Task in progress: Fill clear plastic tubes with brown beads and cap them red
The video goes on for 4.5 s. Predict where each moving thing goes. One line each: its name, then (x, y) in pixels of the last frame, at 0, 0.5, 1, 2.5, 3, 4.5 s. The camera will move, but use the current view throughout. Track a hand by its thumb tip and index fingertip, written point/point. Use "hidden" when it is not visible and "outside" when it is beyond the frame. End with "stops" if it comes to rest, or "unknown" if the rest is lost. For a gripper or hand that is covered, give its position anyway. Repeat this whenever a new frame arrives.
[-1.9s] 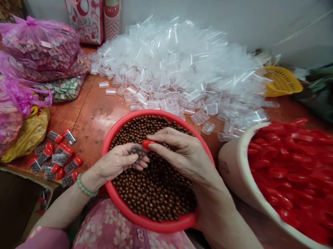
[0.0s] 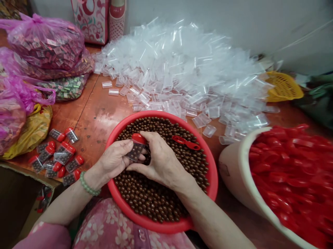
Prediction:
left hand: (138, 143)/(142, 148) (141, 146)/(149, 148) (144, 147)/(150, 144) (137, 147)/(147, 143) (139, 146)/(147, 144) (65, 143)/(59, 136)
right hand: (129, 162)/(138, 135) (132, 156)/(139, 136) (142, 143)/(143, 141) (133, 156)/(136, 139) (129, 156)/(134, 135) (171, 137)/(166, 132)

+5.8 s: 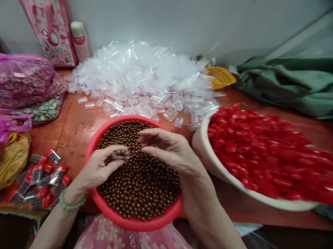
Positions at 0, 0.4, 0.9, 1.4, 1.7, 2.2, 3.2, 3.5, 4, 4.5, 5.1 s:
clear plastic tube of brown beads: (119, 155) (124, 157) (122, 150) (113, 146) (115, 149) (113, 145) (117, 147) stops
red plastic cap: (156, 140) (156, 140) (147, 140) (124, 155) (124, 155) (124, 157) (117, 137) (116, 137) (119, 139) stops
left hand: (124, 159)/(128, 147) (131, 160)/(134, 154) (130, 158)/(129, 150) (122, 151)/(119, 144) (128, 157)/(122, 146) (120, 153)/(116, 145) (118, 153)/(120, 144) stops
right hand: (144, 149)/(140, 135) (177, 139)/(174, 135) (151, 148)/(145, 142) (130, 162)/(123, 153) (127, 163)/(118, 145) (124, 161)/(122, 156) (116, 138)/(119, 134) (115, 140)/(117, 135) (120, 141)/(120, 137) (122, 142)/(122, 138) (123, 143)/(122, 140)

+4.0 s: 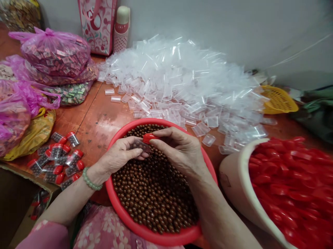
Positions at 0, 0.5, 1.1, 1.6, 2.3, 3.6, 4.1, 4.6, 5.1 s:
clear plastic tube of brown beads: (140, 146) (139, 144) (139, 144) (138, 142) (139, 141) (140, 145) (139, 145) (133, 149) (105, 135)
red plastic cap: (149, 138) (151, 138) (151, 140) (155, 141) (154, 130) (144, 137) (139, 134) (131, 137) (108, 127)
left hand: (149, 152)/(149, 144) (147, 151)/(149, 143) (146, 151)/(150, 143) (145, 149)/(147, 141) (148, 152)/(149, 142) (150, 150)/(151, 146) (148, 147)/(149, 148) (141, 141)/(147, 140) (129, 141)/(137, 138)
right hand: (150, 142)/(151, 137) (152, 142)/(152, 138) (154, 145)/(154, 141) (157, 146)/(156, 143) (155, 135)/(159, 131) (145, 148)/(146, 139) (135, 153)/(139, 131) (131, 154)/(131, 134) (127, 158)/(124, 142)

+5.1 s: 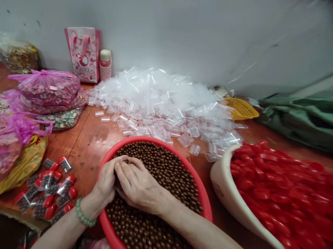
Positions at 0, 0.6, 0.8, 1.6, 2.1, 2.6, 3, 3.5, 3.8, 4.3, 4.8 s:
clear plastic tube of brown beads: (94, 163) (70, 153) (62, 150) stops
red plastic cap: (95, 155) (75, 148) (69, 146) stops
clear plastic tube: (99, 113) (99, 113) (99, 113) (114, 135) (133, 161) (134, 164) (135, 167) (135, 169) (143, 169) (145, 178) (155, 183)
clear plastic tube: (106, 119) (106, 119) (106, 119) (121, 140) (139, 165) hidden hidden hidden (155, 173) (151, 169) (158, 172)
left hand: (118, 163)/(126, 158) (73, 148)/(70, 144) (100, 128)/(95, 118) unknown
right hand: (118, 181)/(113, 164) (129, 175)/(126, 159) (127, 177)/(124, 166) (134, 162)/(132, 151) (137, 167)/(131, 155) (155, 166)/(152, 154) (158, 171)/(153, 174) (151, 180)/(144, 169) (153, 180)/(149, 171) (152, 179)/(148, 170) (263, 190)/(265, 187)

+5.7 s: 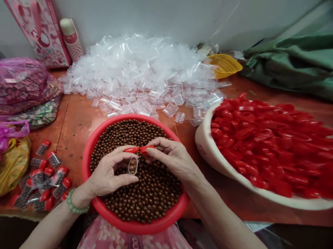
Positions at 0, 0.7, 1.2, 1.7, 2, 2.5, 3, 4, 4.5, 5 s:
clear plastic tube: (133, 166) (134, 175) (128, 165) (127, 159) (126, 162) (124, 157) (123, 163) (121, 163) (117, 173) hidden
red plastic cap: (140, 149) (141, 160) (138, 152) (134, 147) (131, 152) (142, 147) (123, 152) (120, 153) (117, 161) (104, 182)
left hand: (140, 180)/(140, 162) (140, 191)/(145, 170) (133, 180)/(137, 162) (131, 166)/(137, 162) (132, 167)/(137, 165) (128, 163)/(132, 156) (132, 165)/(134, 166) (124, 161)/(131, 164) (116, 148)/(123, 162) unknown
right hand: (144, 151)/(146, 151) (144, 167)/(129, 152) (136, 159)/(135, 153) (133, 152)/(137, 144) (131, 155)/(132, 150) (139, 151)/(141, 145) (124, 155)/(125, 151) (120, 168)/(116, 149) (117, 173)/(109, 156) (114, 183)/(104, 172)

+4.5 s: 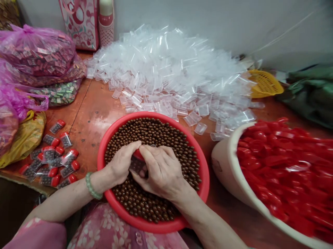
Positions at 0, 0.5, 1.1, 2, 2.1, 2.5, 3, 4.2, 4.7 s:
clear plastic tube: hidden (153, 147) (154, 150) (146, 155) (145, 154) (146, 149) (147, 156) (158, 159) (134, 146)
red plastic cap: (138, 154) (124, 172) hidden hidden hidden hidden hidden hidden hidden
red plastic cap: hidden hidden hidden hidden hidden hidden hidden (187, 156) (153, 153)
right hand: (136, 166)/(135, 147) (132, 175)/(127, 162) (161, 152)/(149, 140) (152, 159)/(145, 153) (151, 158)/(146, 151) (161, 161)/(156, 150) (148, 163)/(156, 163) (190, 149)/(187, 146) (156, 162)/(153, 150)

